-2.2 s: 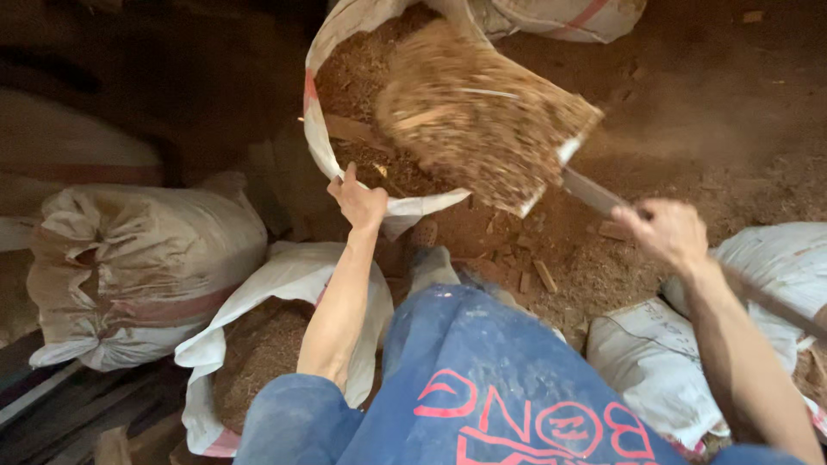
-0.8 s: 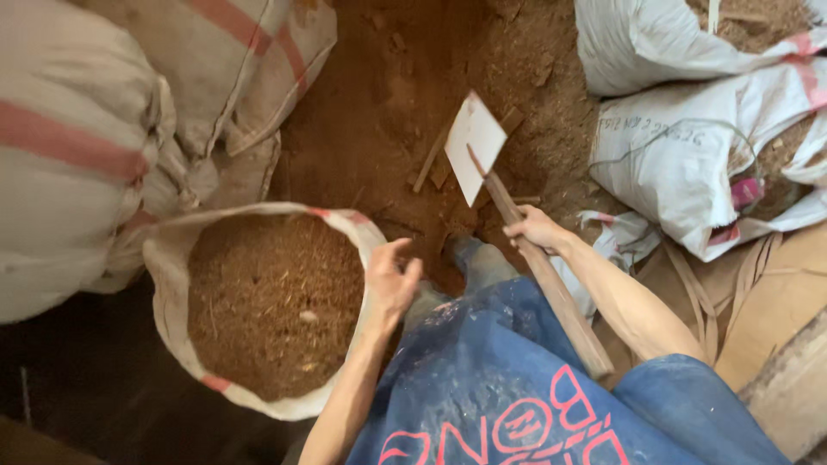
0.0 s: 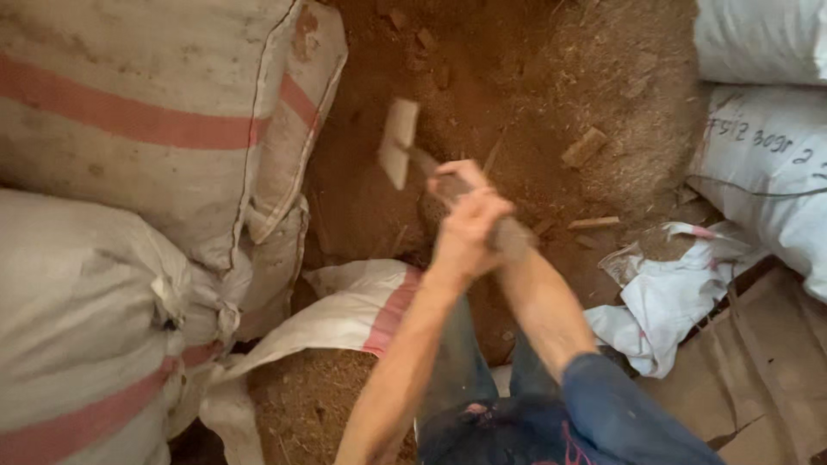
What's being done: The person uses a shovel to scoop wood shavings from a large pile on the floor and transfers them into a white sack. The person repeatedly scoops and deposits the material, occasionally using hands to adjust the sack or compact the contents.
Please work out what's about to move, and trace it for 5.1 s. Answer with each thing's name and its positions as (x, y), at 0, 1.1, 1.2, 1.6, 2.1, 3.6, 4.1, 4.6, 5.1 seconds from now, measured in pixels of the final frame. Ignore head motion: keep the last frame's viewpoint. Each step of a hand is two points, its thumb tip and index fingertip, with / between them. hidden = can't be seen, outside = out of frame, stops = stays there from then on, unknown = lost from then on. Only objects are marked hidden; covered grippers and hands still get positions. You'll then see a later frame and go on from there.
shovel with white blade and wooden handle: (437, 174) (434, 79) (447, 69) outside outside (531, 208) (517, 272) (495, 264) (521, 317)
left hand: (505, 249)/(505, 209) (430, 159)/(445, 127) (446, 177)/(454, 144) outside (430, 17)/outside (637, 376)/(639, 358) (584, 417)/(605, 406) (505, 362)/(499, 346) (539, 330)/(529, 324)
right hand: (443, 164)/(443, 171) (456, 111)/(445, 116) (466, 107)/(457, 111) outside outside (543, 232)/(527, 216) (530, 285)/(528, 264) (524, 318)/(522, 286) (544, 375)/(550, 341)

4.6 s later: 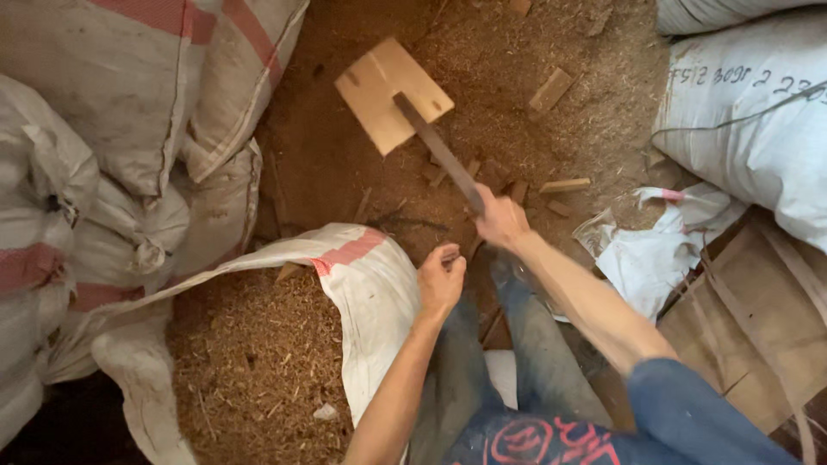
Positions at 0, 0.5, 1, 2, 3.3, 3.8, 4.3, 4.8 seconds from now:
shovel with white blade and wooden handle: (448, 161) (483, 231) (551, 303) (523, 277) (489, 193) (493, 195) (543, 215) (482, 234)
thin pale wooden stick: hidden hidden (443, 187) (443, 187) (444, 184) (440, 191) (465, 224) (412, 288)
left hand: (461, 257)/(454, 245) (504, 246)/(495, 247) (494, 281)/(479, 278) (516, 296)/(508, 289) (481, 273)/(473, 271) (482, 272)/(475, 269) (495, 301)/(486, 289) (360, 416)/(351, 405)
right hand: (482, 219)/(479, 185) (508, 285)/(514, 249) (572, 343)/(581, 327) (536, 305)/(543, 296) (490, 212)/(502, 211) (497, 208)/(507, 209) (546, 226)/(549, 223) (494, 247)/(494, 233)

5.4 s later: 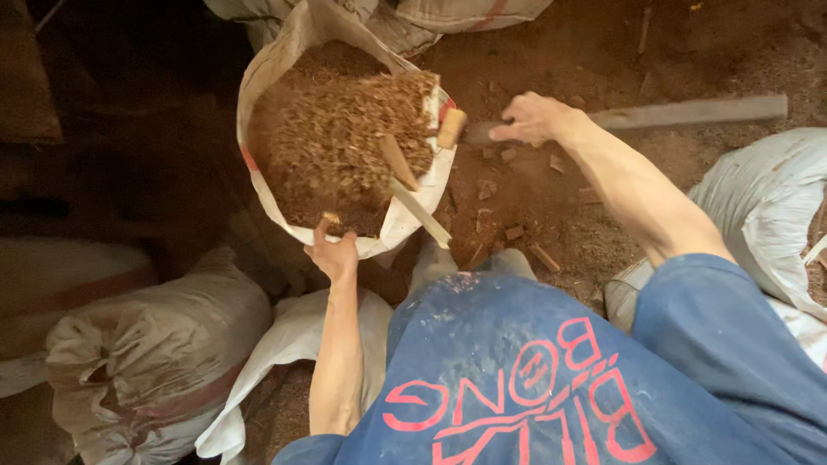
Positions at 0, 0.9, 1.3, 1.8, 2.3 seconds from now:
shovel with white blade and wooden handle: (498, 130) outside outside (456, 47) (351, 119)
open white sack with red stripe: (342, 136) (335, 120) (293, 178) stops
thin pale wooden stick: (420, 213) (379, 157) (388, 152) (298, 192) (277, 315)
left hand: (351, 232)/(327, 221) (330, 203)/(285, 193) (409, 170)/(387, 174) (312, 204)/(314, 201) (291, 321)/(285, 309)
right hand: (495, 136)/(510, 124) outside outside (477, 44)/(490, 44) (379, 113)/(390, 90)

